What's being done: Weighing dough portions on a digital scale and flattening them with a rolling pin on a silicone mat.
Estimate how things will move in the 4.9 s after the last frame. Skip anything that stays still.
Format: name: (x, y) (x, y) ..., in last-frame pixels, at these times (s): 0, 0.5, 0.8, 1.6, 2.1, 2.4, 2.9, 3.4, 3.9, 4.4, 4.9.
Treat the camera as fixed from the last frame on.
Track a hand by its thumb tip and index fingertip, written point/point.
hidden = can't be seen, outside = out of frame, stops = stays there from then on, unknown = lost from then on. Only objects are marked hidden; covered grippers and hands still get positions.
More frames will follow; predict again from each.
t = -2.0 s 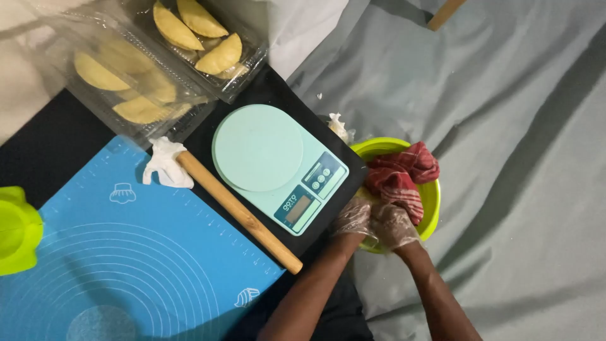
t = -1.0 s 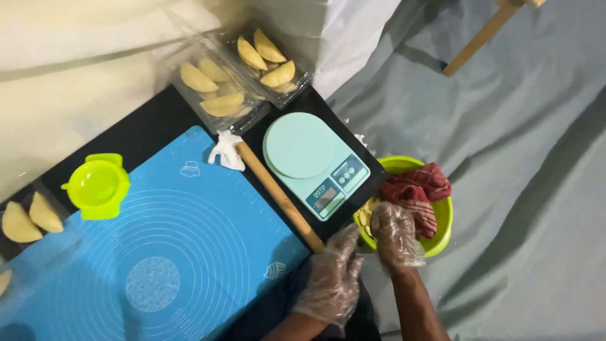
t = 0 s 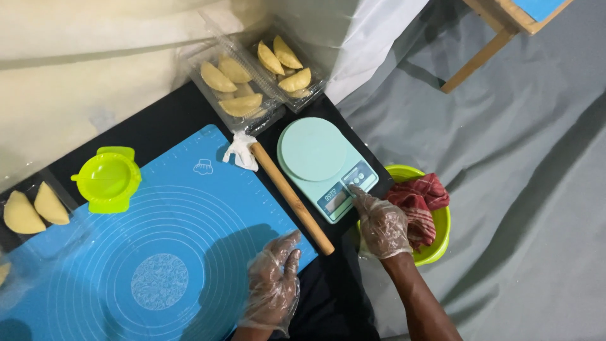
small portion of pale yellow dough: hidden hidden (309, 143) (307, 155) stops
left hand: (297, 249)/(299, 233) (296, 262)/(304, 252) (339, 306)/(342, 299) (386, 237)/(386, 229) (386, 225)/(384, 225) (381, 227)/(380, 228) (390, 255)/(390, 228) (394, 245)/(401, 237) (400, 255)/(401, 254) (400, 271)/(403, 270) (373, 261)/(374, 267)
right hand: (357, 201)/(352, 183) (341, 163)/(326, 143) (309, 156)/(311, 130) (393, 237)/(403, 230) (393, 229)/(394, 229) (386, 241)/(388, 241) (429, 249)/(424, 250) (415, 250)/(411, 240) (410, 253)/(405, 244) (434, 234)/(432, 248) (343, 163)/(345, 158)

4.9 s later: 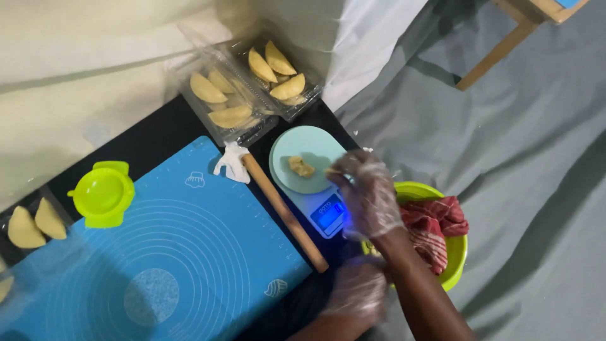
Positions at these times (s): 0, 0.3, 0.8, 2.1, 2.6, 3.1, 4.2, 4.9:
left hand: (375, 273)/(376, 280) (294, 185)/(293, 175) (266, 173)/(270, 164) (165, 279)/(141, 255) unknown
right hand: (332, 174)/(334, 169) (304, 162)/(309, 159) (387, 146)/(389, 127) (208, 269)/(198, 234) (206, 283)/(199, 233) (394, 246)/(385, 240) (410, 249)/(405, 236) (318, 163)/(325, 152)

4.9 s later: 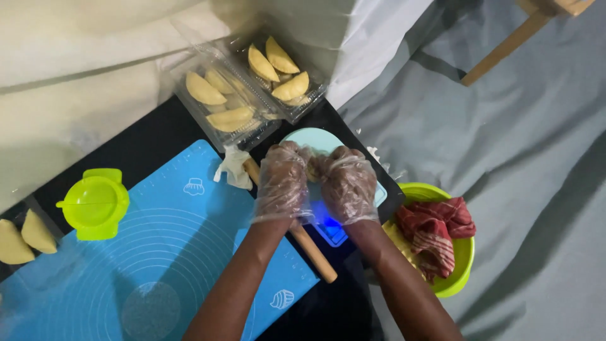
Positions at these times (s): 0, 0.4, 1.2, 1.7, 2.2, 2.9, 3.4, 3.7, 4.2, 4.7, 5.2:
left hand: (307, 152)/(297, 158) (247, 222)/(240, 201) (245, 240)/(237, 219) (256, 247)/(250, 227) (397, 259)/(393, 254) (418, 271)/(412, 243) (348, 247)/(355, 237) (327, 206)/(324, 200) (300, 178)/(309, 159) (231, 231)/(226, 216) (233, 234)/(233, 217)
right hand: (326, 175)/(333, 163) (410, 229)/(405, 213) (413, 258)/(415, 247) (389, 267)/(401, 257) (397, 259)/(399, 244) (440, 262)/(433, 253) (359, 245)/(352, 244) (341, 210)/(336, 206) (331, 179)/(335, 167) (420, 241)/(421, 230) (425, 247)/(428, 236)

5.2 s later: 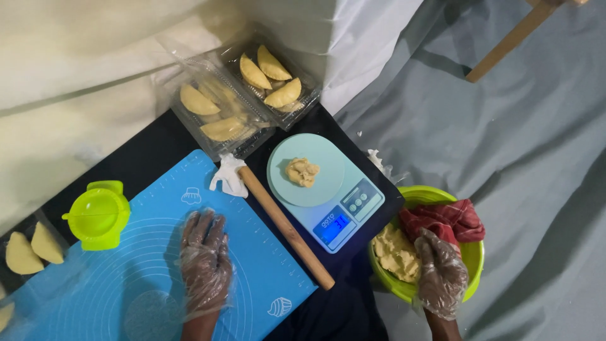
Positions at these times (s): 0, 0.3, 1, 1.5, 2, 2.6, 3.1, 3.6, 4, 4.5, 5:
small portion of pale yellow dough: (302, 171) (302, 171) (296, 174) hidden hidden hidden outside (145, 321) outside outside outside
left hand: (222, 235)/(221, 218) (224, 235)/(222, 217) (175, 293)/(172, 274) outside/(141, 331) outside/(98, 312) outside/(107, 317) outside/(106, 304) (135, 308)/(135, 300) (120, 331)/(130, 327) (109, 336)/(125, 329) (107, 337)/(125, 318)
right hand: (419, 243)/(423, 232) (401, 229)/(401, 216) (300, 183)/(288, 159) (167, 321)/outside (124, 320)/(152, 308) (124, 316)/(144, 314) outside/(88, 311) (133, 323)/(122, 306) (360, 225)/(355, 206) (364, 243)/(358, 212) (254, 286)/(245, 267)

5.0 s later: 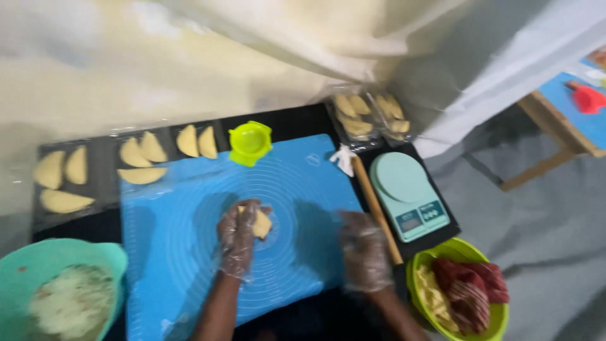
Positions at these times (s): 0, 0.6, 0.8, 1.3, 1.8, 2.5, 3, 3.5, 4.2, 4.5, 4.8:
small portion of pale yellow dough: (257, 222) (263, 210) (262, 203) hidden hidden hidden hidden (271, 199) stops
left hand: (252, 204)/(258, 202) (266, 213)/(266, 192) (263, 208)/(261, 185) (279, 233)/(281, 190) (269, 198)/(263, 186) (261, 190)/(257, 179) (275, 191)/(268, 181) (265, 195)/(264, 181) (276, 194)/(270, 189) (279, 197)/(271, 191) (275, 192)/(271, 191)
right hand: (349, 227)/(344, 213) (262, 181)/(258, 204) (267, 185)/(262, 190) (282, 169)/(268, 180) (259, 180)/(263, 200) (259, 181)/(258, 195) (264, 182)/(262, 189) (272, 176)/(267, 181) (286, 170)/(271, 176) (271, 174)/(270, 192) (285, 167)/(276, 173)

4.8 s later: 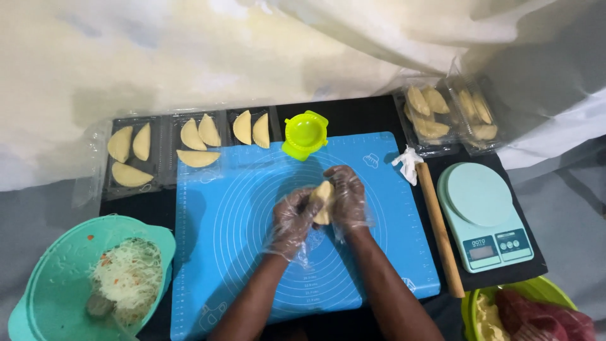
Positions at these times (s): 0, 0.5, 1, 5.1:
small portion of pale yellow dough: (323, 202) (310, 195) (305, 204) (314, 269)
left hand: (324, 197)/(319, 193) (326, 196)/(318, 190) (300, 186)/(308, 195) (333, 281)/(313, 241)
right hand: (337, 168)/(326, 173) (319, 177)/(316, 190) (315, 191)/(301, 178) (349, 207)/(352, 185)

